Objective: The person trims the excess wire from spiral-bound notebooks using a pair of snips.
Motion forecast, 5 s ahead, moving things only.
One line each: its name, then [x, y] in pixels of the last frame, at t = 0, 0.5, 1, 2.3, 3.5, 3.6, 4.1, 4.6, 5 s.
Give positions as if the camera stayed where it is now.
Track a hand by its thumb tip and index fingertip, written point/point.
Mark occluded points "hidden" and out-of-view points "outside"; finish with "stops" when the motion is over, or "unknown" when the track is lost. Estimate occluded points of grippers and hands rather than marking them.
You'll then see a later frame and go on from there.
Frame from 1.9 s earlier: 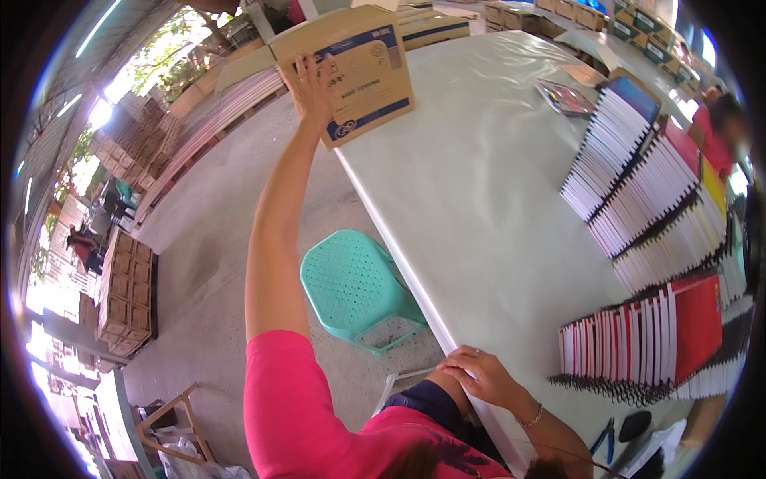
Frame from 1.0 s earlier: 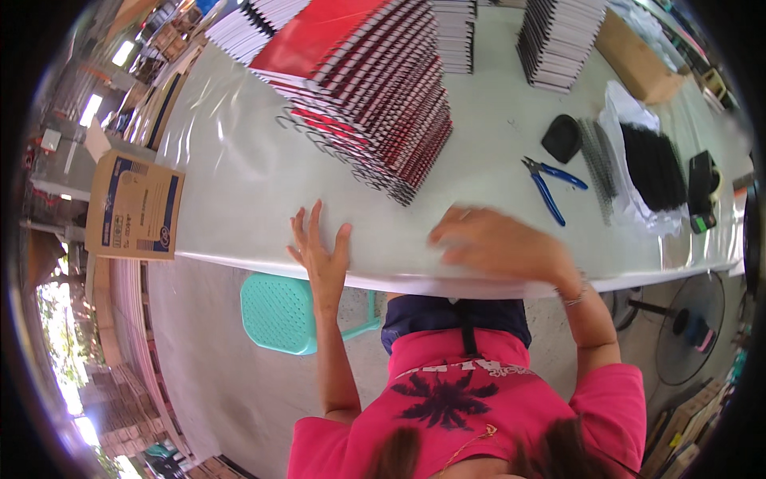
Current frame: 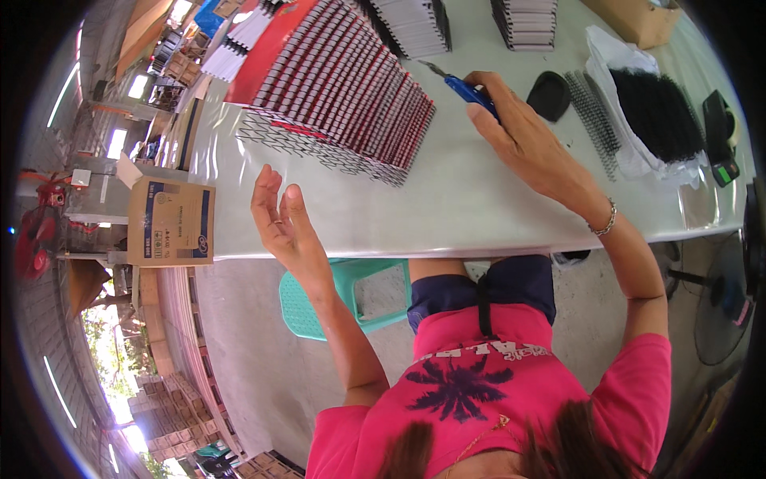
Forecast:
blue-handled snips: [461, 89] [347, 82] [307, 98] [318, 103] [329, 112] [333, 109] [335, 117] [351, 119] [344, 123]
bunch of black wire offcuts: hidden hidden hidden [265, 143] [276, 150] [275, 151] [285, 151] [302, 148] [293, 155]
left hand: [290, 187]/[267, 171] [264, 138]/[242, 125] [265, 124]/[250, 113] [272, 123]/[267, 125] [277, 132]/[276, 129] [273, 137]/[275, 127] [291, 134]/[285, 126] [271, 147]/[274, 131] [297, 139]/[297, 132]
right hand: [473, 119]/[472, 92] [366, 112]/[360, 53] [334, 123]/[316, 65] [335, 121]/[330, 77] [349, 130]/[353, 94] [351, 129]/[350, 91] [349, 132]/[346, 91] [367, 136]/[359, 88] [358, 140]/[364, 108]

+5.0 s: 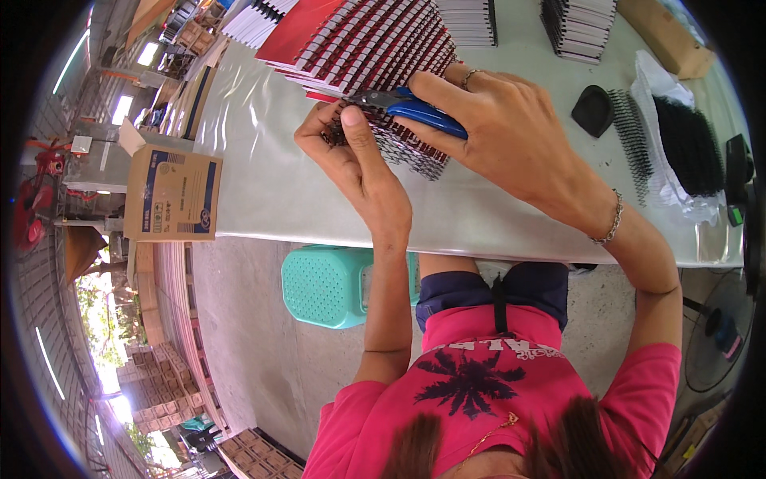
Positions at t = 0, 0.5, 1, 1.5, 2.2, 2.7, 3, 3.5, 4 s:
blue-handled snips: [405, 104] [424, 102] [416, 108] [433, 105] [429, 109] [416, 115] [423, 112] [423, 115] [432, 116]
bunch of black wire offcuts: [334, 132] [336, 134] [346, 136] [342, 139] [354, 139] stops
left hand: [344, 114]/[339, 106] [330, 121]/[327, 107] [360, 118]/[351, 112] [333, 126]/[331, 112] [367, 120]/[354, 110] [372, 123]/[352, 112] [371, 121]/[353, 112] [369, 122]/[355, 113] [362, 127]/[351, 113]
right hand: [412, 124]/[423, 91] [426, 128]/[435, 82] [419, 131]/[433, 98] [434, 127]/[439, 81] [434, 131]/[436, 83] [423, 136]/[423, 85] [427, 132]/[430, 82] [422, 135]/[439, 105] [433, 137]/[436, 88]

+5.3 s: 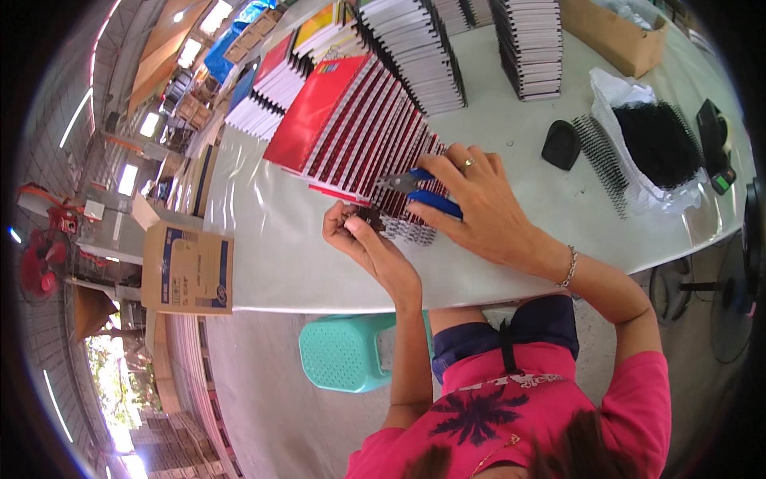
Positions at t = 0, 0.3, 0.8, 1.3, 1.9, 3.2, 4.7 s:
blue-handled snips: [419, 190] [423, 197] [422, 203] [422, 201] [412, 205] [422, 203] [417, 209]
left hand: [345, 223]/[341, 203] [378, 213]/[357, 203] [379, 214]/[362, 204] [376, 215]/[361, 201] [371, 216]/[358, 204] [376, 217]/[355, 205] [375, 220]/[369, 212]
right hand: [416, 212]/[422, 167] [420, 224]/[424, 174] [426, 222]/[425, 178] [423, 219]/[427, 179] [413, 220]/[418, 190] [423, 220]/[425, 181] [417, 223]/[429, 201]

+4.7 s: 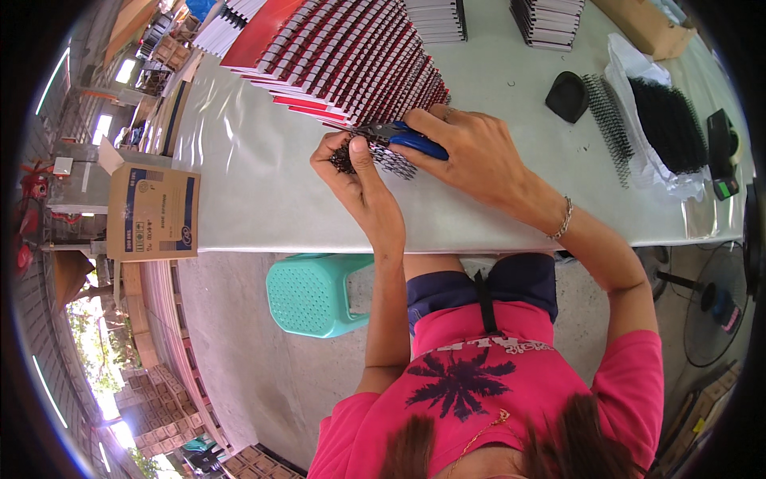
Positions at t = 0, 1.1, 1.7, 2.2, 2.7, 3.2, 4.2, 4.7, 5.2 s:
blue-handled snips: [401, 135] [421, 136] [411, 143] [425, 147] [414, 148] [427, 147] [436, 150] [447, 149] [496, 138]
bunch of black wire offcuts: [343, 157] [366, 154] [359, 161] [360, 162] [363, 164] [367, 165] [368, 167] [375, 164] [378, 171]
left hand: [351, 143]/[345, 135] [345, 154]/[348, 142] [369, 148]/[360, 140] [369, 152]/[356, 140] [374, 151]/[365, 143] [377, 152]/[366, 143] [368, 159]/[369, 148] [340, 167]/[352, 147] [349, 167]/[360, 154]
right hand: [400, 151]/[416, 128] [417, 151]/[430, 125] [410, 156]/[417, 124] [422, 166]/[431, 128] [413, 163]/[423, 136] [422, 164]/[433, 128] [429, 166]/[443, 131] [435, 165]/[451, 138] [480, 155]/[501, 121]

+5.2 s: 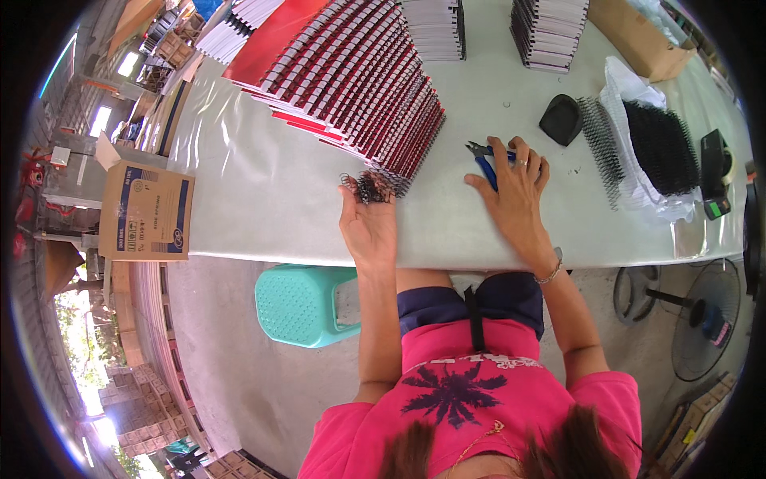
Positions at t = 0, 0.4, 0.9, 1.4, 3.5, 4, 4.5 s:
blue-handled snips: [487, 159] [494, 164] [494, 164] [494, 164] [494, 164] [450, 161] [420, 167]
bunch of black wire offcuts: [370, 188] [367, 204] [425, 230] [491, 220] hidden hidden hidden
left hand: [342, 183]/[353, 170] [337, 199]/[349, 195] [401, 223]/[411, 213] [512, 212]/[511, 203] [379, 203]/[358, 192] [390, 172]/[367, 162] [383, 170]/[369, 160]
right hand: [471, 175]/[493, 142] [423, 220]/[423, 190] [457, 204]/[432, 194] [506, 186]/[475, 180] [483, 189]/[510, 138] [456, 183]/[460, 143] [421, 185]/[425, 147]

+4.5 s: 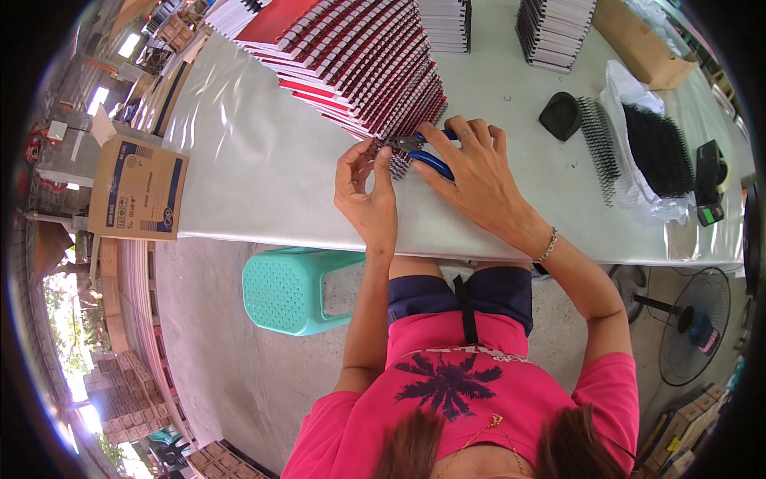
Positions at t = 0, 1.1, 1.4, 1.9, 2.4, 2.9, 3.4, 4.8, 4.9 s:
left hand: [384, 150]/[370, 141] [345, 159]/[342, 150] [390, 154]/[375, 144] [383, 152]/[375, 145] [393, 157]/[378, 145] [395, 157]/[382, 150] [394, 157]/[382, 151] stops
right hand: [421, 167]/[427, 130] [426, 165]/[433, 132] [418, 169]/[424, 135] [417, 164]/[421, 135] [422, 169]/[429, 136] stops

